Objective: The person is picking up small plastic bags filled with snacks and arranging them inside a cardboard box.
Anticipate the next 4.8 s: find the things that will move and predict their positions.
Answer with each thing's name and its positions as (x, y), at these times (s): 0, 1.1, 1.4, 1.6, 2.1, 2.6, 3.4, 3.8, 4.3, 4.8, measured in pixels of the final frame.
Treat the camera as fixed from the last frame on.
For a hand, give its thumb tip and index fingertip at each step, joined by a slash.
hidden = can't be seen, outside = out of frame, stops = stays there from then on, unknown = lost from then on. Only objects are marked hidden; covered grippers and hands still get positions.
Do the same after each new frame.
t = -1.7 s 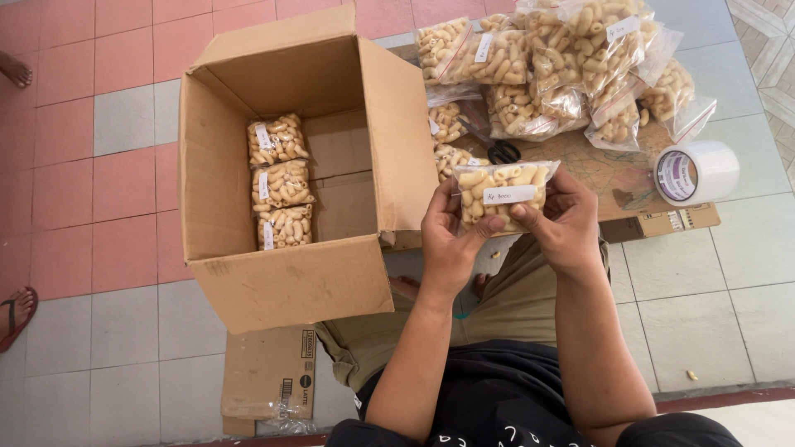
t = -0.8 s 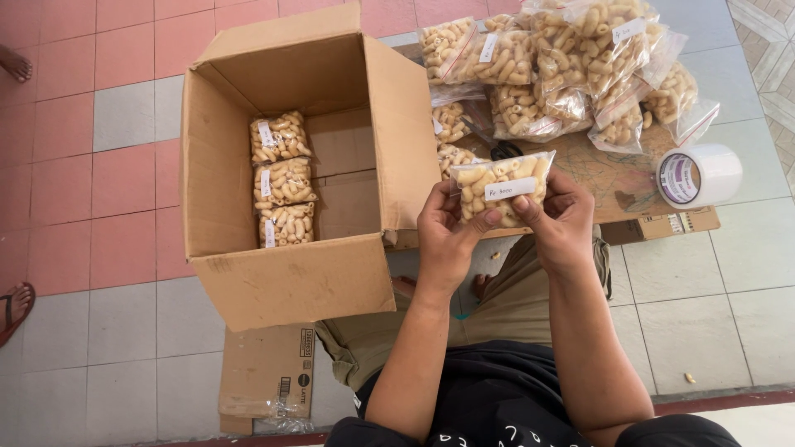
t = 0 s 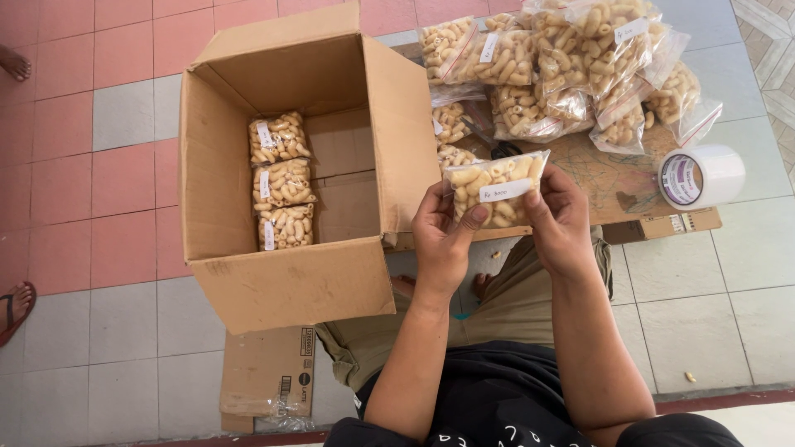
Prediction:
left hand: (489, 208)/(469, 183) (494, 211)/(478, 186) (505, 220)/(478, 186) (496, 213)/(470, 183) (500, 217)/(470, 180) (483, 209)/(467, 179) (486, 205)/(472, 187) (503, 227)/(475, 185) (486, 210)/(463, 180) (493, 222)/(466, 180)
right hand: (533, 188)/(521, 169) (515, 193)/(514, 183) (510, 196)/(512, 182) (498, 211)/(506, 183) (507, 196)/(510, 178) (527, 181)/(513, 171) (505, 205)/(508, 162) (506, 189)/(512, 178) (488, 201)/(503, 171) (503, 201)/(525, 144)

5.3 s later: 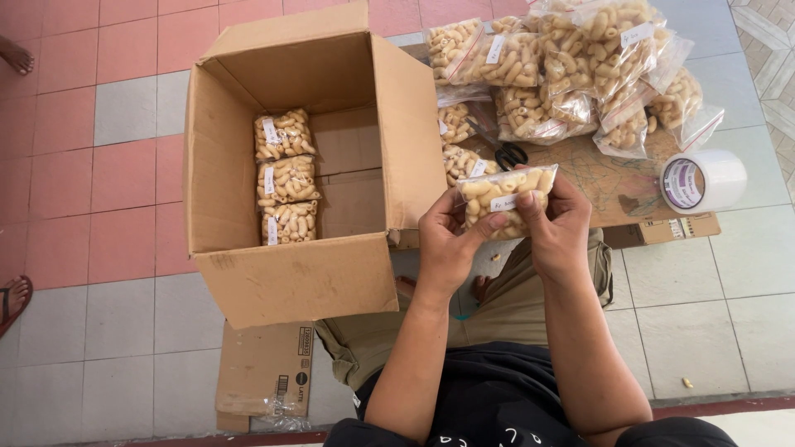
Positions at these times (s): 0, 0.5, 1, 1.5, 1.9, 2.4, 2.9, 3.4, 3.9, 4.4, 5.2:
small labeled snack bag: (506, 200) (500, 198) (490, 193) (495, 192) (497, 193) (491, 193) (497, 193) (498, 197) (505, 195) (501, 195) (508, 195)
left hand: (510, 220)/(488, 190) (504, 218)/(481, 187) (491, 214)/(469, 184) (495, 214)/(475, 186) (491, 214)/(476, 185) (478, 209)/(470, 190) (498, 217)/(476, 184) (493, 216)/(473, 186) (511, 231)/(485, 189) (503, 219)/(480, 187) (496, 216)/(481, 185)
right hand: (518, 192)/(518, 170) (522, 194)/(519, 183) (500, 212)/(507, 187) (509, 207)/(514, 176) (513, 200)/(517, 183) (511, 201)/(513, 180) (518, 192)/(520, 181) (508, 203)/(517, 186) (524, 195)/(532, 186) (520, 209)/(523, 161) (513, 196)/(521, 192)

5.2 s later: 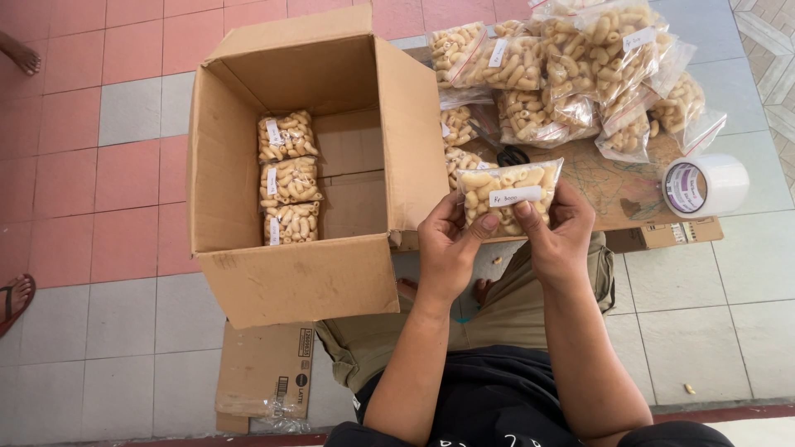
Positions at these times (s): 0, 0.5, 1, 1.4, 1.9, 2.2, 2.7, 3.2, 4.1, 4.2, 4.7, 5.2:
small labeled snack bag: (509, 197) (509, 195) (506, 192) (470, 189) (378, 189) (341, 192) (286, 176) (332, 205) (350, 223) stops
left hand: (498, 219)/(483, 188) (498, 216)/(471, 180) (498, 214)/(470, 189) (463, 212)/(423, 179) (357, 213)/(315, 179) (314, 216)/(281, 183) (235, 178)/(206, 164) (234, 179)/(242, 155) (240, 179)/(242, 158) (240, 181)/(244, 160) (251, 200)/(257, 173) (250, 207)/(259, 183)
right hand: (515, 199)/(523, 195) (519, 199)/(530, 182) (518, 195)/(527, 172) (484, 191)/(493, 167) (380, 191)/(394, 164) (343, 189)/(357, 165) (284, 177)/(285, 141) (315, 202)/(314, 182) (327, 213)/(337, 197) (328, 213)/(338, 196) (319, 200)/(332, 190) (317, 197)/(329, 185)

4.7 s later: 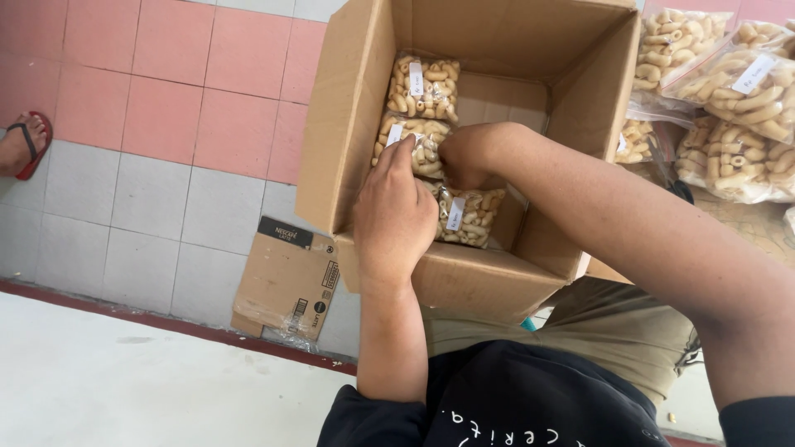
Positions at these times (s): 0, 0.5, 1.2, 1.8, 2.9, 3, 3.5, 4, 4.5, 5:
left hand: (405, 185)/(412, 143) (404, 196)/(412, 158) (459, 198)/(454, 148) outside (744, 261)/(732, 208) (745, 262)/(728, 211) (750, 263)/(733, 214) (760, 268)/(737, 219) (792, 287)/(692, 222) (775, 302)/(742, 253)
right hand: (457, 188)/(469, 175) (455, 183)/(468, 168) (527, 195)/(521, 159) outside (662, 278)/(706, 231) (680, 279)/(702, 236) (729, 272)/(728, 254) (751, 274)/(746, 251) outside outside

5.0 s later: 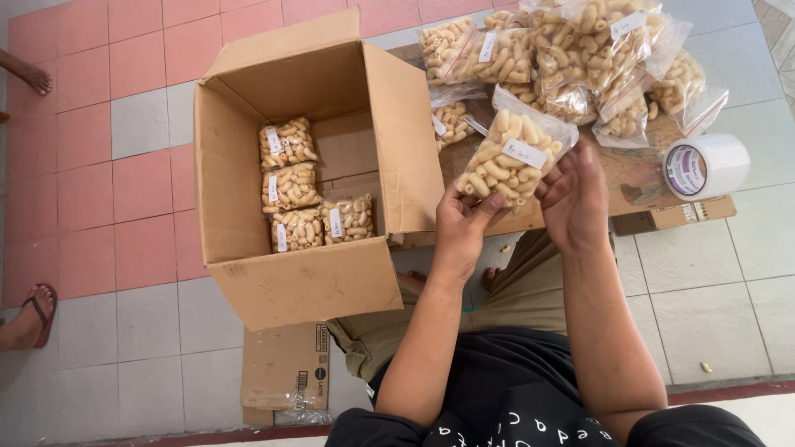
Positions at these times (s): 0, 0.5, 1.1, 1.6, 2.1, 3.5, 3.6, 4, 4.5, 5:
small labeled snack bag: (514, 154) (515, 152) (487, 186) (493, 196) (501, 205) (492, 208) (492, 210) (495, 221) (503, 217) (512, 207)
left hand: (500, 196)/(484, 174) (509, 203)/(481, 179) (505, 204)/(488, 186) (491, 200)/(489, 197) (492, 202)/(497, 209) (489, 204)/(485, 210) (486, 203)/(482, 207) (474, 202)/(474, 197) (499, 208)/(495, 218) (522, 238)/(498, 193)
right hand: (589, 152)/(571, 131) (520, 184)/(533, 148) (511, 196)/(506, 172) (510, 195)/(513, 189) (515, 198)/(516, 199) (492, 214)/(502, 215) (493, 211)/(500, 215) (495, 206)/(501, 207) (498, 204)/(508, 205) (518, 184)/(524, 187)

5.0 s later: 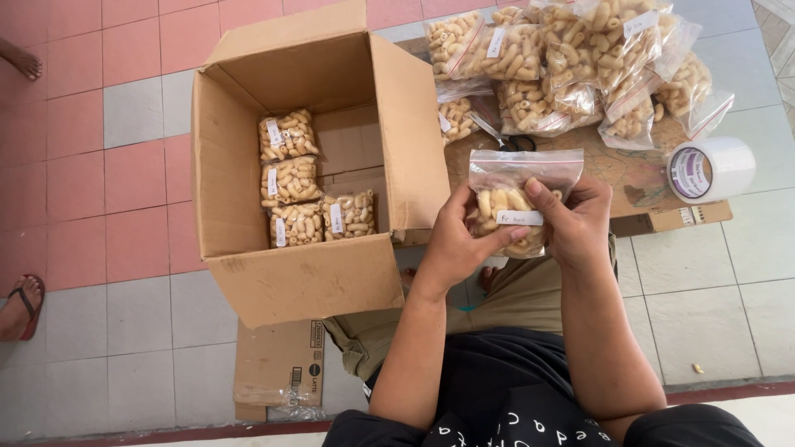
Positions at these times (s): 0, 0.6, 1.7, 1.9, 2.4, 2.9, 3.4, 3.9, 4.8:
small labeled snack bag: (519, 204) (502, 208) (499, 201) (503, 198) (506, 194) (499, 192) stops
left hand: (528, 236)/(505, 190) (513, 220)/(470, 160) (517, 223)/(482, 172) (515, 222)/(480, 164) (505, 209)/(480, 161) (499, 208)/(478, 175) (488, 197)/(473, 172) (500, 213)/(474, 170) (503, 216)/(477, 179)
right hand: (526, 181)/(531, 185) (503, 207)/(498, 181) (511, 204)/(515, 158) (517, 193)/(518, 161) (521, 180)/(521, 176) (506, 204)/(512, 163) (501, 198)/(513, 166) (512, 188)/(511, 177) (515, 190)/(533, 141)

